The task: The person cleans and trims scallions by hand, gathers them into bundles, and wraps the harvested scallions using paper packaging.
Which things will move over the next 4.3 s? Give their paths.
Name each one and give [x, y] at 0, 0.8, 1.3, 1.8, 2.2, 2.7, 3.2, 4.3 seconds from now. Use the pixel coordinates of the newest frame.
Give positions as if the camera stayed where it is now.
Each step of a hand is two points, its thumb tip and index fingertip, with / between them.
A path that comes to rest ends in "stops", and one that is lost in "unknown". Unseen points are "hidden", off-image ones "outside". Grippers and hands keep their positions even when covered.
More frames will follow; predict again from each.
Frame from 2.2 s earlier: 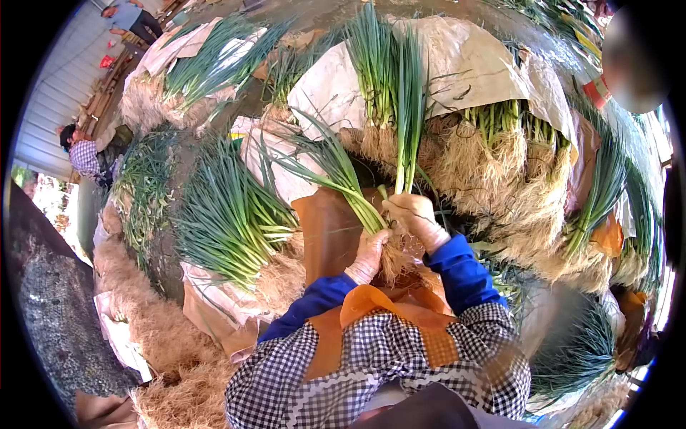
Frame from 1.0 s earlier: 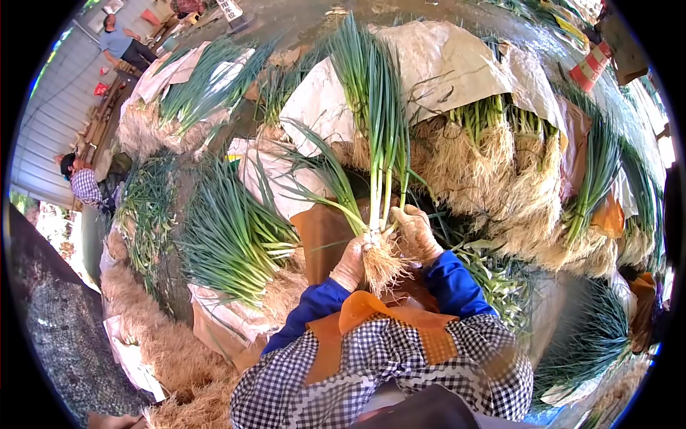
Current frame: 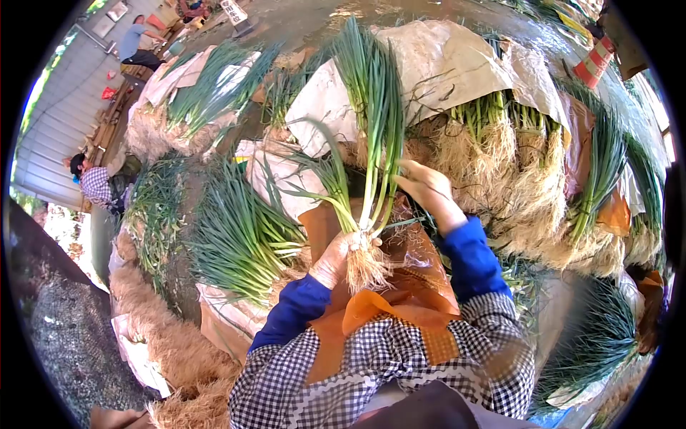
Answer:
thick bunch of scallions: [371, 182] [348, 196] [316, 186] [130, 176] [247, 257] [236, 231] hidden hidden
small bunch of scallions: hidden hidden hidden hidden hidden [382, 99] [385, 151] [387, 173]
left hand: [358, 235]/[371, 230] [319, 250]/[340, 243] [288, 235]/[315, 222] [125, 210]/[129, 192] [263, 264]/[270, 261] [258, 250]/[248, 246] [396, 227]/[399, 225] [398, 238]/[403, 240]
right hand: [399, 177]/[401, 166] [367, 213]/[364, 224] [371, 240]/[379, 237] [397, 183]/[404, 180] [388, 148]/[391, 144] [388, 128]/[393, 127] [385, 186]/[387, 190] [482, 271]/[494, 270]

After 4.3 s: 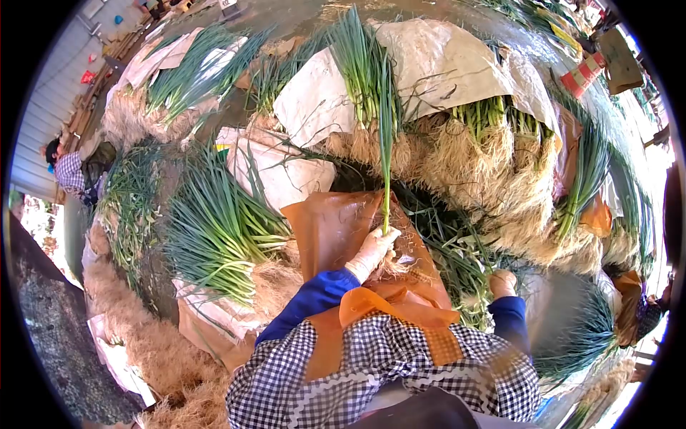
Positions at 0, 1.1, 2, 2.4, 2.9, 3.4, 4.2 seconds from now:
small bunch of scallions: [386, 166] [379, 159] [389, 162] [334, 106] [316, 125] [306, 134] [387, 140]
left hand: [396, 231]/[400, 234] [351, 203]/[374, 203] [352, 198]/[375, 197] [341, 149]/[347, 142] [338, 154]/[342, 151] [318, 167]/[332, 157] [402, 182]/[406, 181]
right hand: [472, 265]/[482, 264] [395, 218]/[401, 217] [378, 216]/[387, 215] [399, 119]/[410, 130] [410, 183]/[409, 176] [390, 211]/[393, 215] [408, 157]/[400, 160]

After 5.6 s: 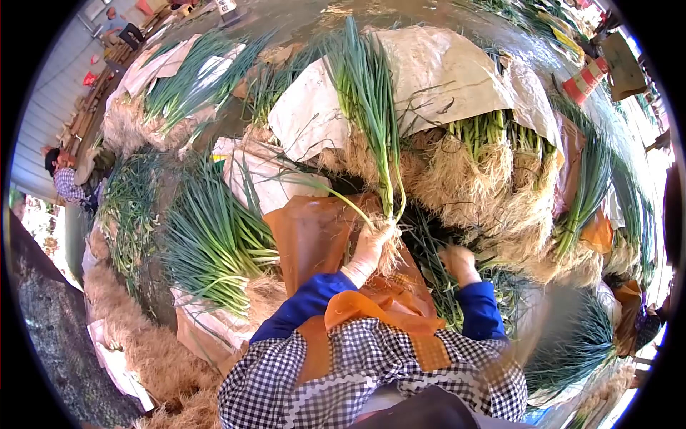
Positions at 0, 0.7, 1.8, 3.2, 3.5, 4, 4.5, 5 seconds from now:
left hand: [390, 227]/[392, 222] [382, 226]/[378, 222] [362, 219]/[371, 219] [375, 225]/[376, 220] [384, 227]/[385, 220] [376, 226]/[376, 220] [376, 226]/[374, 217] [376, 224]/[386, 223]
right hand: [434, 245]/[443, 244] [435, 263]/[441, 266] [382, 216]/[381, 217] [399, 261]/[410, 268] [402, 227]/[404, 233] [402, 267]/[414, 262] [401, 286]/[406, 287] [418, 201]/[408, 209]

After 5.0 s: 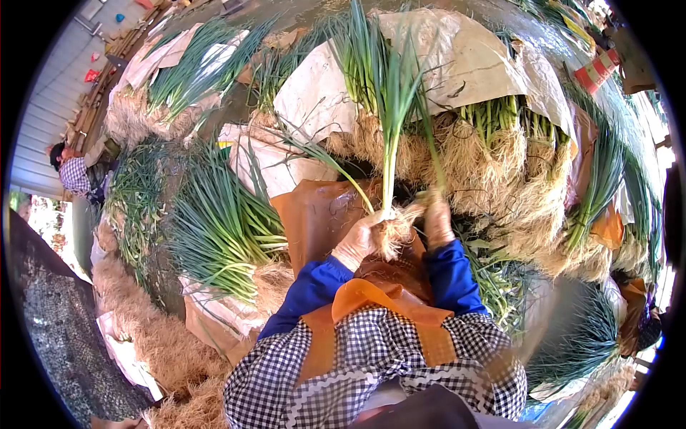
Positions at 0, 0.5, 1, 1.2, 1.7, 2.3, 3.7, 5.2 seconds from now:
small bunch of scallions: [388, 166] [364, 159] [326, 133] [325, 137] [358, 181] [358, 178] [361, 181] [360, 174]
left hand: [385, 211]/[395, 210] [375, 208]/[380, 205] [334, 187]/[341, 168] [352, 183]/[354, 176] [393, 225]/[394, 221] [386, 221]/[385, 212] [381, 216]/[383, 211] [382, 211]/[391, 207]
right hand: [428, 187]/[418, 196] [401, 188]/[396, 193] [384, 123]/[396, 122] [391, 130]/[396, 134] [384, 168]/[381, 182] [428, 244]/[440, 236] [427, 252]/[426, 243] [424, 238]/[424, 240]

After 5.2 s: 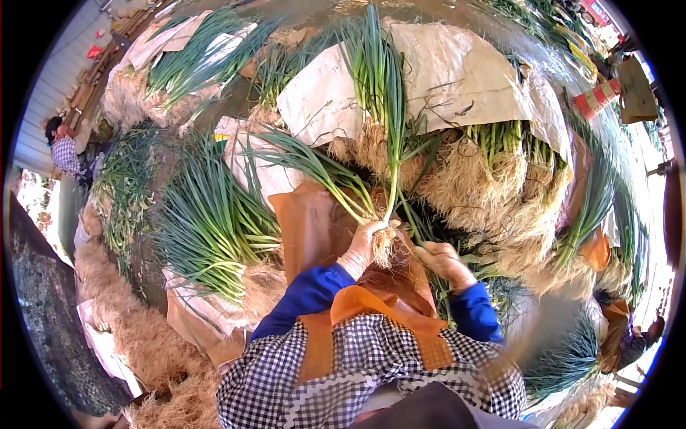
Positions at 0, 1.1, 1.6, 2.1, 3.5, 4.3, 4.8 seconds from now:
small bunch of scallions: [364, 182] [366, 189] [363, 188] [358, 181] [319, 163] [366, 179] [361, 181]
left hand: [383, 221]/[392, 218] [391, 228]/[393, 225] [382, 224]/[381, 219] [373, 213]/[377, 210] [325, 201]/[336, 191] [384, 211]/[387, 204] [378, 220]/[385, 209]
right hand: [422, 250]/[422, 252] [421, 214]/[418, 229] [403, 180]/[411, 168] [426, 263]/[431, 258] [395, 248]/[404, 247] [403, 227]/[406, 226] [400, 166]/[394, 174]

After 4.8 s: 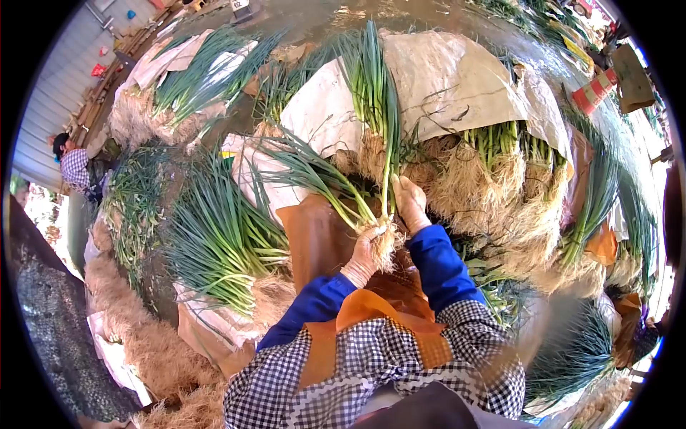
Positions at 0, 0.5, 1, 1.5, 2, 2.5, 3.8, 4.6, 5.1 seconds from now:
small bunch of scallions: [362, 191] [367, 189] [359, 186] [361, 190] [357, 182] [361, 188] [356, 188] [333, 190] [353, 211]
few scallions with roots: hidden hidden hidden hidden hidden hidden hidden [414, 153] [401, 176]
left hand: [381, 228]/[387, 217] [378, 224]/[388, 219] [372, 223]/[378, 212] [380, 230]/[385, 218] [364, 214]/[374, 204] [373, 220]/[378, 211] [366, 221]/[376, 213] [370, 219]/[374, 206] [392, 241]/[400, 234]
right hand: [399, 175]/[394, 183] [418, 207]/[406, 218] [401, 245]/[405, 244] [384, 172]/[375, 173] [435, 254]/[431, 267] [381, 236]/[388, 238] [418, 272]/[409, 278] [423, 187]/[414, 184] [410, 179]/[404, 187]

